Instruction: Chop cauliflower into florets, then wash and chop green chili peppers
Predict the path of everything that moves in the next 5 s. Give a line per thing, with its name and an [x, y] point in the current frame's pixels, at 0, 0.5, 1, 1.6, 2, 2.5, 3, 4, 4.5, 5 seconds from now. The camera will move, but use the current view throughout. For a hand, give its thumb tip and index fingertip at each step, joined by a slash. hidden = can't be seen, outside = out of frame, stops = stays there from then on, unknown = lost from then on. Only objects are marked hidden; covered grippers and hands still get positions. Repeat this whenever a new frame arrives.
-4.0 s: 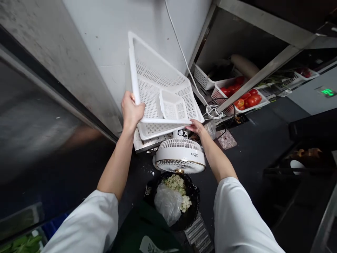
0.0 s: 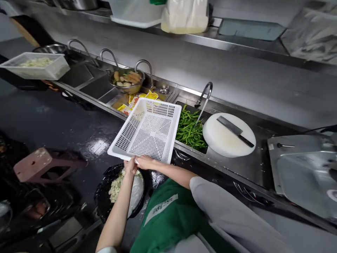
large white plastic basket: [147, 131] [151, 115] [155, 101] stops
bunch of green chili peppers: hidden hidden hidden hidden hidden hidden hidden [181, 119] [189, 112] [189, 107]
right hand: [137, 168]/[137, 164] [210, 98]/[212, 99] [195, 93]/[194, 97] [185, 136]/[183, 127] [192, 125]/[197, 122] [179, 122]/[178, 121] [197, 100]/[194, 104] [186, 122]/[186, 121] [191, 109]/[191, 112] [199, 112]/[200, 112]

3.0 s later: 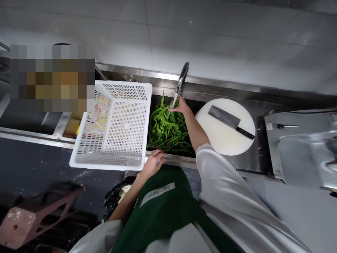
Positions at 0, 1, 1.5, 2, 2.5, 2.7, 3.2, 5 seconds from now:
bunch of green chili peppers: hidden [164, 126] [170, 116] [168, 112] [176, 114] [176, 118] [174, 114] [178, 124]
left hand: [162, 158]/[167, 156] [165, 161]/[170, 159] [171, 132]/[171, 131] [164, 115]/[163, 116] [180, 118]/[177, 115] [173, 113]/[171, 114] [170, 104]/[174, 107] [179, 114]/[176, 114]
right hand: [176, 96]/[173, 101] [170, 128]/[170, 125] [171, 113]/[173, 116] [183, 114]/[184, 112] [180, 110]/[181, 110] [187, 102]/[189, 105] [181, 121]/[179, 123] [177, 112]/[175, 115]

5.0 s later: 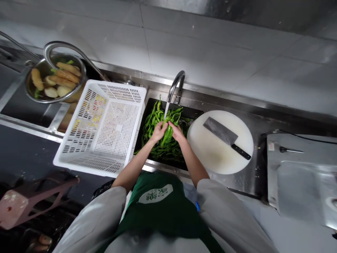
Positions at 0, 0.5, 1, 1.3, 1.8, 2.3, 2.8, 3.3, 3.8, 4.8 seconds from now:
bunch of green chili peppers: [167, 134] [155, 145] [149, 151] [161, 122] [168, 120] [167, 131] [166, 136] [166, 133] [166, 122] [154, 120]
left hand: [168, 124]/[166, 123] [158, 143]/[156, 140] [153, 149]/[151, 147] [161, 126]/[160, 119] [175, 123]/[168, 110] [166, 121]/[169, 123] [164, 126]/[168, 127] [160, 125]/[163, 126] [170, 116]/[164, 113] [165, 126]/[149, 112]

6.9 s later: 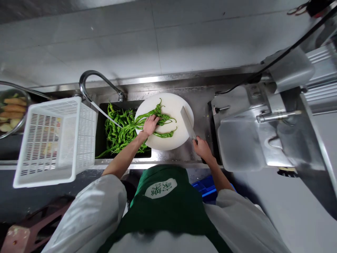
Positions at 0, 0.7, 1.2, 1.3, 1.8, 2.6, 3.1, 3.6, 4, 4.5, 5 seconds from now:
cleaver with black handle: [189, 125] [190, 126] [190, 125] [191, 126] [190, 132] [190, 134] [184, 136] [178, 135] [180, 134] [180, 130] [184, 126]
left hand: [158, 124]/[160, 120] [150, 111]/[151, 102] [169, 135]/[171, 127] [170, 135]/[172, 126] [171, 132]/[170, 130] [171, 134]/[171, 132] [171, 133]/[170, 130] [171, 133]/[171, 129] [171, 132]/[170, 130] [165, 126]/[168, 123] [161, 116]/[164, 114]
right hand: [194, 141]/[194, 141] [194, 141]/[194, 141] [194, 139]/[194, 139] [194, 139]/[194, 140] [197, 148]/[198, 149] [199, 150]/[200, 152] [195, 152]/[197, 154] [190, 149]/[192, 150] [191, 147]/[192, 149] [192, 143]/[194, 144] [193, 139]/[195, 142]

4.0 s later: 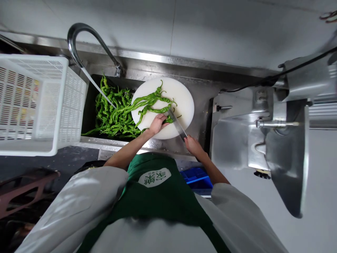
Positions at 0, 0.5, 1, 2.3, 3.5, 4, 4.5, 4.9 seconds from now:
cleaver with black handle: [179, 125] [179, 121] [184, 119] [175, 117] [178, 116] [175, 116] [181, 115] [180, 107]
left hand: [169, 122]/[169, 119] [164, 114]/[167, 112] [162, 103]/[165, 102] [158, 105]/[158, 107] [161, 109]/[163, 108] [161, 108]/[163, 107] [156, 96]/[157, 95] [164, 100]/[165, 98]
right hand: [186, 140]/[187, 142] [188, 136]/[190, 137] [190, 132]/[191, 135] [183, 130]/[184, 131] [187, 130]/[189, 133] [184, 128]/[184, 130] [188, 126]/[188, 129] [187, 123]/[188, 125]

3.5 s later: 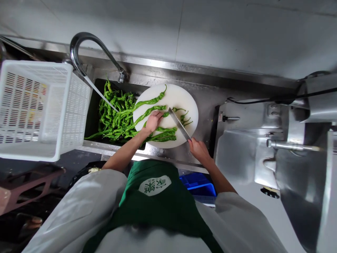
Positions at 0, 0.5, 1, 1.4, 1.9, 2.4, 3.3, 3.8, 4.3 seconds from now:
cleaver with black handle: [180, 125] [177, 125] [184, 124] [183, 116] [176, 109] [212, 133] [205, 134] [192, 136] [185, 135]
handful of chili stem ends: [184, 117] [184, 117] [184, 117] [184, 117] [184, 117] [191, 119] [190, 113] [89, 198] hidden
left hand: [162, 117]/[165, 116] [163, 117]/[165, 115] [158, 104]/[159, 103] [166, 108]/[167, 106] [166, 111]/[167, 110] [189, 127]/[192, 116] [180, 115]/[181, 109] [96, 182]/[95, 184] [81, 172]/[83, 171]
right hand: [189, 141]/[191, 143] [186, 139]/[187, 140] [190, 137]/[190, 139] [190, 134]/[191, 136] [183, 125]/[183, 126] [211, 148]/[209, 151] [204, 149]/[202, 153] [195, 148]/[200, 150] [187, 150]/[190, 150]

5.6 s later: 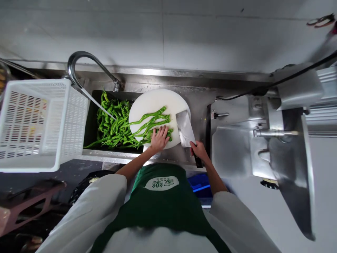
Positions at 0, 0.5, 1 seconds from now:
cleaver with black handle: [186, 132] [184, 138] [183, 139]
right hand: [189, 141]/[190, 147] [186, 149]/[188, 153] [184, 147]/[186, 150]

